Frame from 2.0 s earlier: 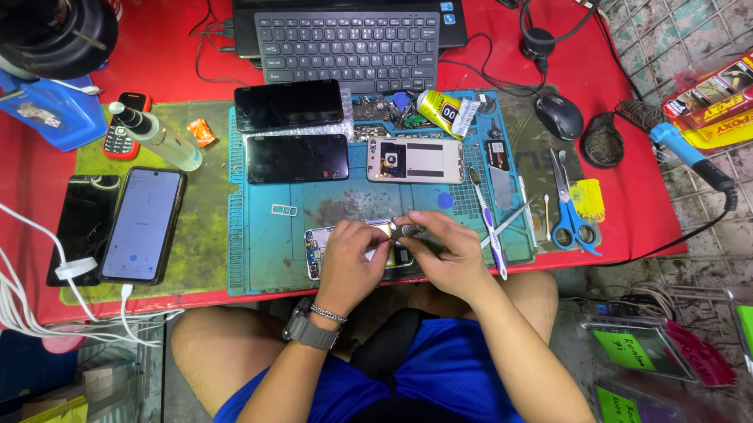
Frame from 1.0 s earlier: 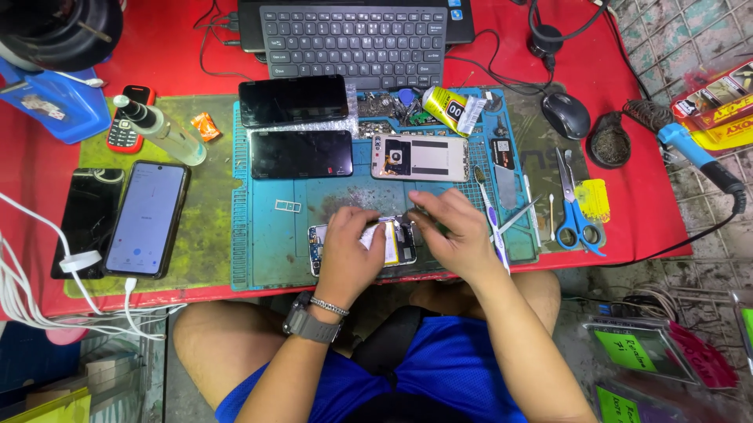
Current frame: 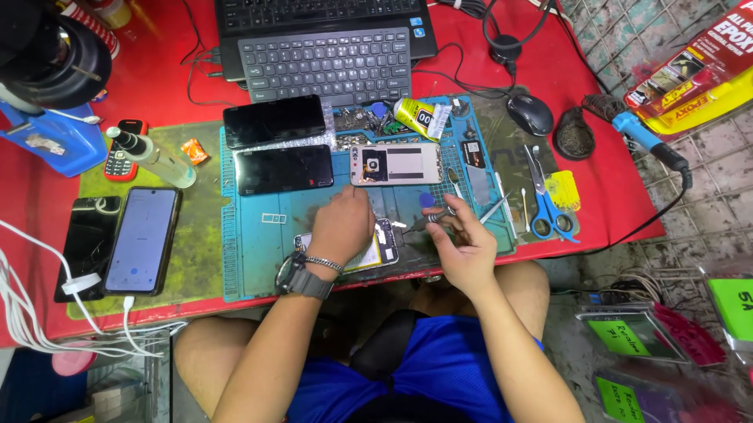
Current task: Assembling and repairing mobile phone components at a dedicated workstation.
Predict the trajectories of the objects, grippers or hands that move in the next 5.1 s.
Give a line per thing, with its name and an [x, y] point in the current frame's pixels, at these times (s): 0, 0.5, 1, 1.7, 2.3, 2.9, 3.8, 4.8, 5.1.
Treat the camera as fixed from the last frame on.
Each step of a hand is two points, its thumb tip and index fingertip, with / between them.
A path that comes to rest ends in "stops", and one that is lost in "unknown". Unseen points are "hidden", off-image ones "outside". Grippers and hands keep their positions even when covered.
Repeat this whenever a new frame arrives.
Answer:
silver precision screwdriver: [435, 215] [424, 243] [416, 245] [416, 237] [414, 242] [407, 245] [411, 241] stops
left hand: [368, 210]/[361, 207] [376, 257]/[369, 255] [385, 260]/[376, 261] [377, 254]/[375, 254] [380, 256]/[374, 255] [379, 254]/[374, 254] stops
right hand: [431, 227]/[447, 195] [415, 254]/[431, 225] [409, 254]/[423, 227] [411, 245]/[423, 218] [407, 251]/[422, 222] [401, 250]/[414, 226] [408, 248]/[423, 222] stops

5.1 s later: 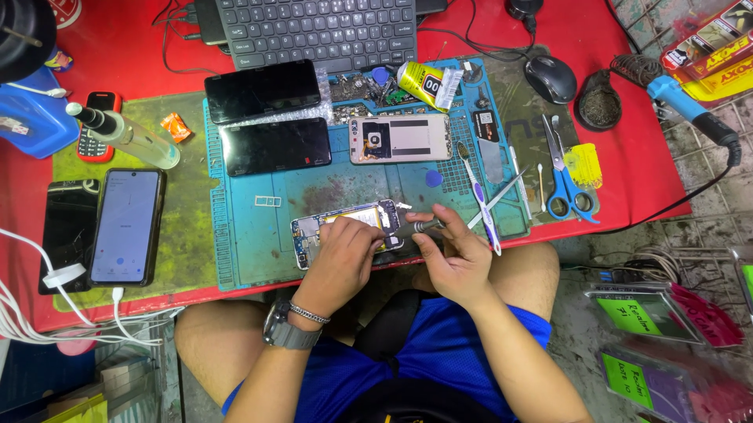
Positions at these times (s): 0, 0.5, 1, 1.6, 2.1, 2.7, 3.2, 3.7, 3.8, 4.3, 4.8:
silver precision screwdriver: [421, 226] [416, 233] [415, 233] [418, 230] [417, 234] [404, 248] [396, 246] [397, 245] [396, 246] [406, 237] [402, 236]
right hand: [409, 237]/[429, 205] [408, 240]/[423, 211] [407, 242]/[425, 213] [405, 239]/[426, 208] [411, 243]/[425, 214] [398, 244]/[393, 233] [390, 248]/[381, 234] [386, 250]/[379, 233] [390, 251]/[380, 238] [395, 243]/[408, 216] [392, 243]/[405, 216]

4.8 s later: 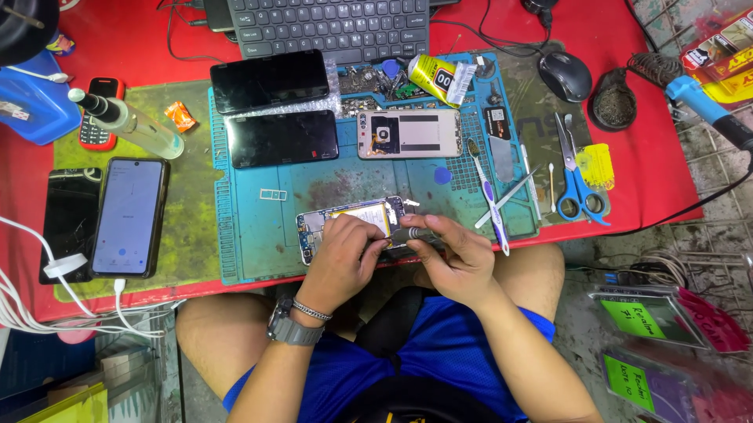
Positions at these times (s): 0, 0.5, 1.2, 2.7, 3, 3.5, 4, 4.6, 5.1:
silver precision screwdriver: [413, 234] [440, 230] [424, 235] [453, 197] stops
left hand: [386, 241]/[379, 240] [392, 250]/[392, 229] [394, 250]/[393, 231] [405, 208]/[404, 198] [392, 152]/[391, 150] [401, 144]/[399, 147] [395, 150]/[394, 149] [379, 84]/[386, 85] [388, 145]/[383, 147]
right hand: [402, 241]/[417, 213] [433, 237]/[446, 212] [416, 237]/[415, 224] [454, 199]/[474, 163] [452, 198]/[471, 163] [451, 199]/[470, 164] [451, 200]/[468, 167] stops

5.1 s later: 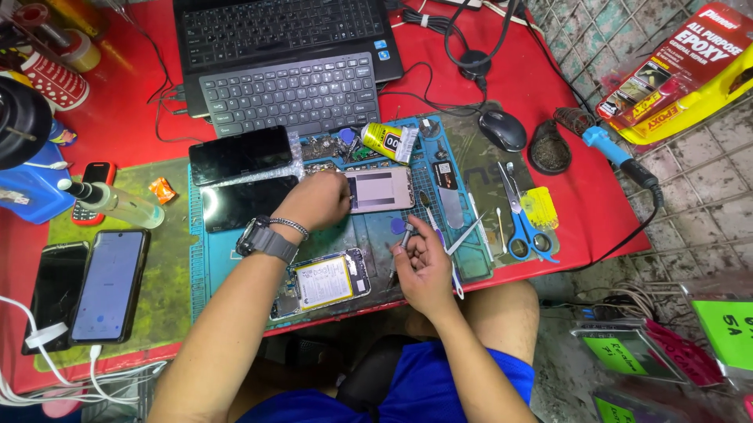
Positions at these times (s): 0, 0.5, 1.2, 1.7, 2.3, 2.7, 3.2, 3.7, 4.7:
silver precision screwdriver: [402, 246] [402, 245] [401, 246] [399, 247] [404, 245] [409, 241] [383, 225] [366, 237] [366, 237]
white smartphone body: [320, 283] [320, 283] [320, 283] [320, 283] [320, 283] [320, 283] [320, 283] [312, 297] [318, 292]
rose gold phone back cover: [369, 190] [369, 190] [369, 190] [369, 190] [369, 190] [364, 190] [298, 261] [302, 283] [313, 283]
left hand: [345, 202]/[342, 204] [332, 202]/[336, 199] [331, 207]/[335, 209] [333, 180]/[336, 176] [342, 219]/[343, 183] [337, 218]/[333, 174] [261, 293]/[267, 294] [266, 330]/[257, 301] [266, 323]/[264, 297]
right hand: [401, 249]/[413, 218] [401, 250]/[413, 219] [399, 253]/[411, 222] [399, 253]/[411, 221] [404, 250]/[415, 220] [412, 244]/[424, 215] [382, 231]/[383, 210] [327, 308]/[316, 281] [338, 304]/[321, 279]

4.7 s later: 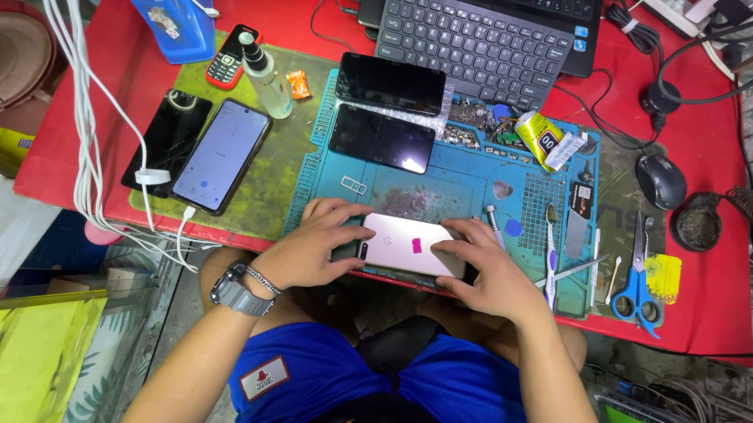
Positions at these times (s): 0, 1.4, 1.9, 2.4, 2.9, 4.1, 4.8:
white smartphone body: [409, 256] [424, 252] [451, 268] [400, 258] [381, 265] [430, 275] [430, 287]
rose gold phone back cover: [412, 246] [425, 231] [454, 266] [403, 254] [384, 263] [433, 274] [433, 287]
left hand: [363, 266]/[369, 239] [421, 248]/[421, 234] [460, 282]/[450, 283] [404, 284]/[411, 265] [375, 276]/[385, 269] [440, 291]/[441, 276] [447, 304]/[452, 296]
right hand: [440, 281]/[435, 250] [441, 261]/[447, 241] [472, 280]/[474, 274] [427, 269]/[433, 258] [403, 271]/[400, 253] [458, 290]/[459, 278] [444, 295]/[450, 291]

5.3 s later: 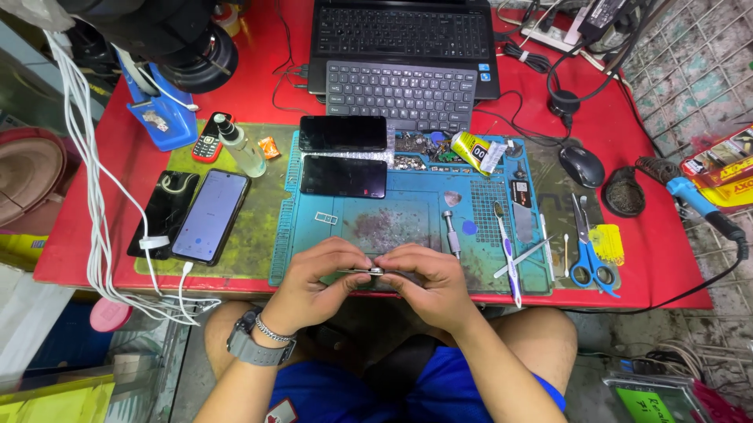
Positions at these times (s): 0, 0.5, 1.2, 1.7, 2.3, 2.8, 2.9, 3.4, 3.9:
white smartphone body: [374, 273] [368, 270] [364, 265] [351, 266] [381, 260] [416, 284] [420, 291] [407, 307] [406, 311]
rose gold phone back cover: [374, 269] [368, 267] [364, 263] [351, 263] hidden hidden hidden hidden hidden
white SIM card tray: [326, 219] [326, 219] [326, 219] [326, 219] [326, 219] [322, 218] [321, 220] [377, 275] [367, 284]
left hand: [368, 272]/[372, 268] [369, 270]/[372, 272] [368, 263]/[367, 260] [342, 266]/[342, 260] [357, 265]/[361, 257] [317, 218]/[320, 214] [314, 221]/[317, 226] [376, 275]/[370, 275] [364, 280]/[362, 280]
right hand: [381, 274]/[381, 267] [367, 270]/[370, 275] [372, 263]/[369, 267] [385, 267]/[381, 266] [409, 273]/[420, 228] [436, 281]/[434, 286] [439, 283]/[426, 279] [428, 297]/[416, 295] [427, 303]/[416, 297]

